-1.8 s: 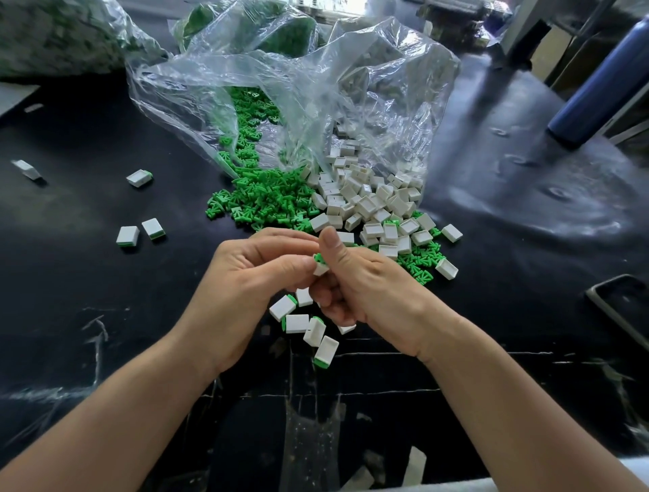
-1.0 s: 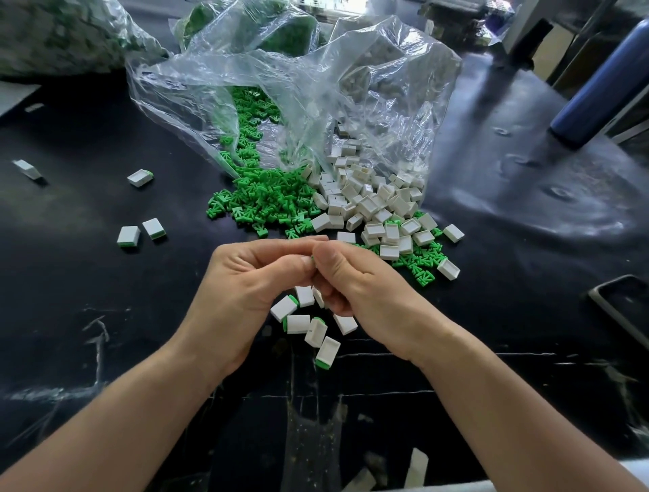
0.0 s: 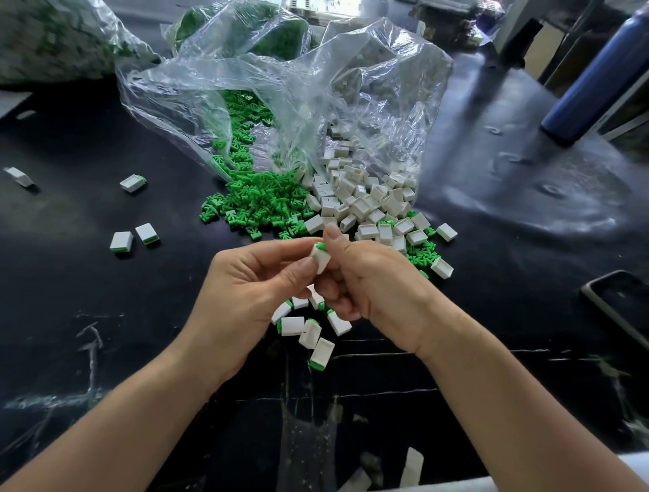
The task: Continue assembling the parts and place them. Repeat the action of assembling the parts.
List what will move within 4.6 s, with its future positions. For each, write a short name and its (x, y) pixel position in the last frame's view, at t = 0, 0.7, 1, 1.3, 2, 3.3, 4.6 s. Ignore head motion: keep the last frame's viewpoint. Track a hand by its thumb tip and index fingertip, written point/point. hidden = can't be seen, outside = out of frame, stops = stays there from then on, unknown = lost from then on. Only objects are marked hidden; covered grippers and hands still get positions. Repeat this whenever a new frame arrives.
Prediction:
white plastic shell with green cap: (320, 258) (326, 283) (327, 305) stops
white plastic shell: (338, 239) (338, 239) (338, 239) (338, 239) (338, 251) (301, 261) (310, 263)
green plastic insert: hidden (268, 253) (268, 253) (270, 252) (276, 249) (309, 251) (315, 259)
left hand: (321, 267)/(336, 241) (251, 232)/(263, 221) (260, 252)/(269, 225) (263, 270)/(280, 262) (276, 256)/(291, 245) (298, 255)/(317, 250) (320, 272)/(320, 261)
right hand: (316, 223)/(313, 281) (301, 285)/(316, 292) (304, 276)/(319, 293) (336, 238)/(332, 227) (349, 242)/(332, 239) (308, 255)/(300, 229) (314, 250)/(305, 241)

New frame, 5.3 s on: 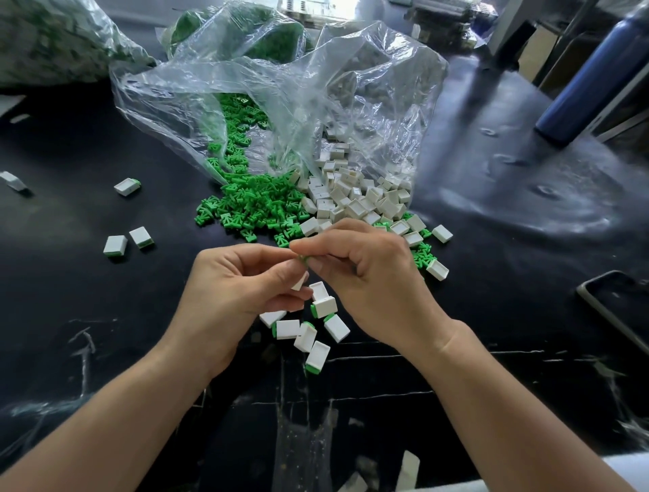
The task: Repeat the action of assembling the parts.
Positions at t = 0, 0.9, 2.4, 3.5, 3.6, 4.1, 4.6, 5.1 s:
left hand: (305, 269)/(314, 262) (309, 269)/(314, 245) (320, 272)/(318, 242) (312, 263)/(315, 249) (310, 264)/(317, 247) (320, 266)/(318, 245) (310, 268)/(324, 259) (310, 268)/(325, 253)
right hand: (306, 254)/(289, 240) (300, 225)/(283, 289) (298, 250)/(282, 290) (296, 250)/(295, 299) (289, 248)/(292, 295) (279, 236)/(277, 302) (293, 241)/(288, 299) (290, 248)/(276, 296)

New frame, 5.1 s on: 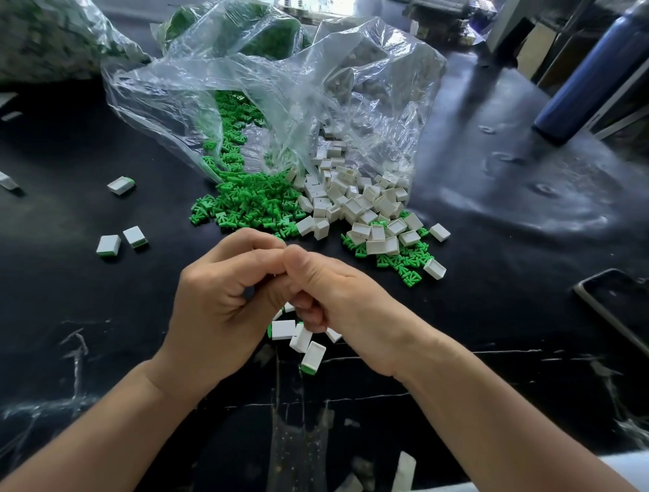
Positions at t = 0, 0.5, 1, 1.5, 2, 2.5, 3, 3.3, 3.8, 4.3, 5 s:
left hand: (305, 268)/(321, 253) (295, 266)/(308, 265) (303, 274)/(312, 293) (293, 276)/(299, 291) (292, 272)/(289, 290) (318, 278)/(317, 255) (310, 279)/(313, 253) (318, 287)/(314, 262) (307, 283)/(321, 259) (303, 280)/(313, 249) (304, 278)/(318, 243)
right hand: (285, 249)/(271, 297) (262, 307)/(272, 213) (267, 304)/(275, 246) (270, 297)/(274, 240) (260, 292)/(271, 242) (291, 252)/(290, 294) (298, 259)/(279, 287) (300, 262)/(274, 281) (291, 276)/(279, 289) (281, 267)/(269, 278) (287, 262)/(272, 266)

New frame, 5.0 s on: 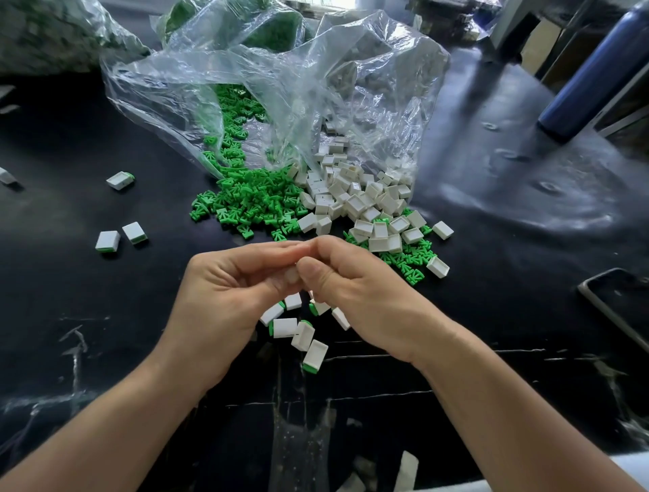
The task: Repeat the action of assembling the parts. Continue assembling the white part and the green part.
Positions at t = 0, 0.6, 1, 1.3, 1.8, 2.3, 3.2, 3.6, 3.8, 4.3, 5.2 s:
white plastic shell: hidden (312, 266) (311, 284) (318, 297) (317, 326) stops
green plastic insert: hidden (318, 252) (305, 275) (312, 298) (324, 336) stops
white plastic shell: (323, 225) (323, 225) (323, 225) (323, 225) (323, 225) (323, 231) (307, 235) (301, 245) (297, 251) (297, 256) (303, 261)
green plastic insert: (279, 236) (279, 236) (279, 236) (279, 236) (283, 240) (290, 244) (311, 257) (302, 247) (312, 233) (310, 240) (310, 252)
left hand: (307, 276)/(321, 241) (311, 276)/(324, 243) (280, 241)/(285, 236) (262, 253)/(273, 231) (281, 260)/(289, 239) (262, 267)/(277, 263) (304, 260)/(316, 235) (299, 255)/(307, 229) (304, 260)/(308, 231) (308, 267)/(316, 239) (311, 269)/(318, 252)
right hand: (289, 259)/(274, 264) (314, 242)/(295, 287) (299, 271)/(294, 274) (306, 312)/(297, 291) (297, 287)/(301, 280) (333, 240)/(314, 213) (298, 255)/(311, 242) (287, 261)/(300, 245) (305, 243)/(312, 233) (312, 234)/(309, 226) (306, 245)/(305, 238)

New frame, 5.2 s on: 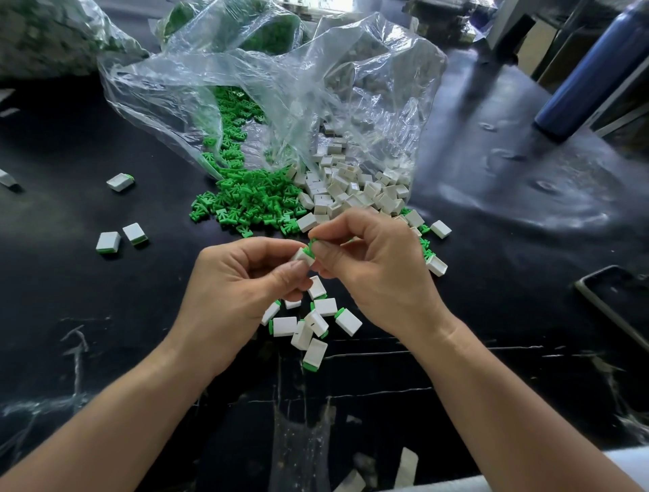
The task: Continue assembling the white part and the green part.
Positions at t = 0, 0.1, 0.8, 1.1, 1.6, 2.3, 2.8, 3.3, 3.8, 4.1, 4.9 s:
green plastic insert: (309, 250) (309, 250) (299, 253) (307, 250) (307, 258) (305, 256) (307, 264) (297, 267) (303, 260) (302, 259) (291, 260)
right hand: (305, 245)/(304, 237) (306, 247)/(302, 239) (299, 253)/(289, 244) (311, 224)/(283, 280) (311, 237)/(291, 289) (301, 236)/(284, 295) (308, 242)/(296, 295) (291, 244)/(279, 296) (297, 252)/(291, 286) (296, 253)/(286, 281) (285, 255)/(275, 277)

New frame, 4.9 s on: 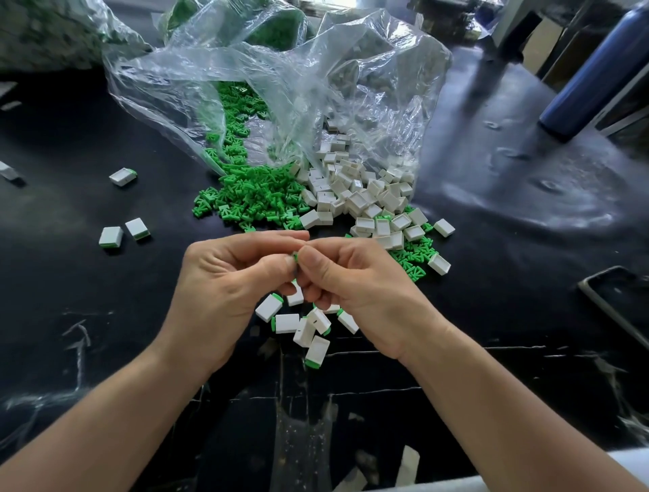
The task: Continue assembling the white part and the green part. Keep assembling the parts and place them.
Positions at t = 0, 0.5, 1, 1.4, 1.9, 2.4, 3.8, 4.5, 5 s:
white plastic shell: hidden hidden hidden hidden (315, 255) (334, 314) (344, 316) stops
green plastic insert: (295, 257) (296, 259) (303, 251) (308, 246) (315, 238) (319, 307) (331, 313) stops
white plastic shell: (396, 240) (396, 240) (396, 240) (396, 240) (396, 240) (396, 240) (385, 243) (322, 250) (319, 247)
green plastic insert: (247, 227) (247, 227) (247, 227) (247, 227) (247, 227) hidden (268, 263) (318, 267) (309, 252)
left hand: (305, 270)/(315, 248) (300, 266)/(318, 253) (297, 270)/(316, 256) (299, 266)/(317, 254) (318, 258)/(327, 232) (265, 235)/(277, 233) (256, 259)/(260, 250) (318, 285)/(326, 269) (322, 269)/(315, 250)
right hand: (289, 252)/(279, 273) (289, 253)/(273, 267) (288, 252)/(269, 264) (288, 251)/(272, 263) (312, 233)/(312, 273) (309, 289)/(336, 311) (377, 241)/(373, 233) (315, 261)/(328, 239) (300, 260)/(301, 232)

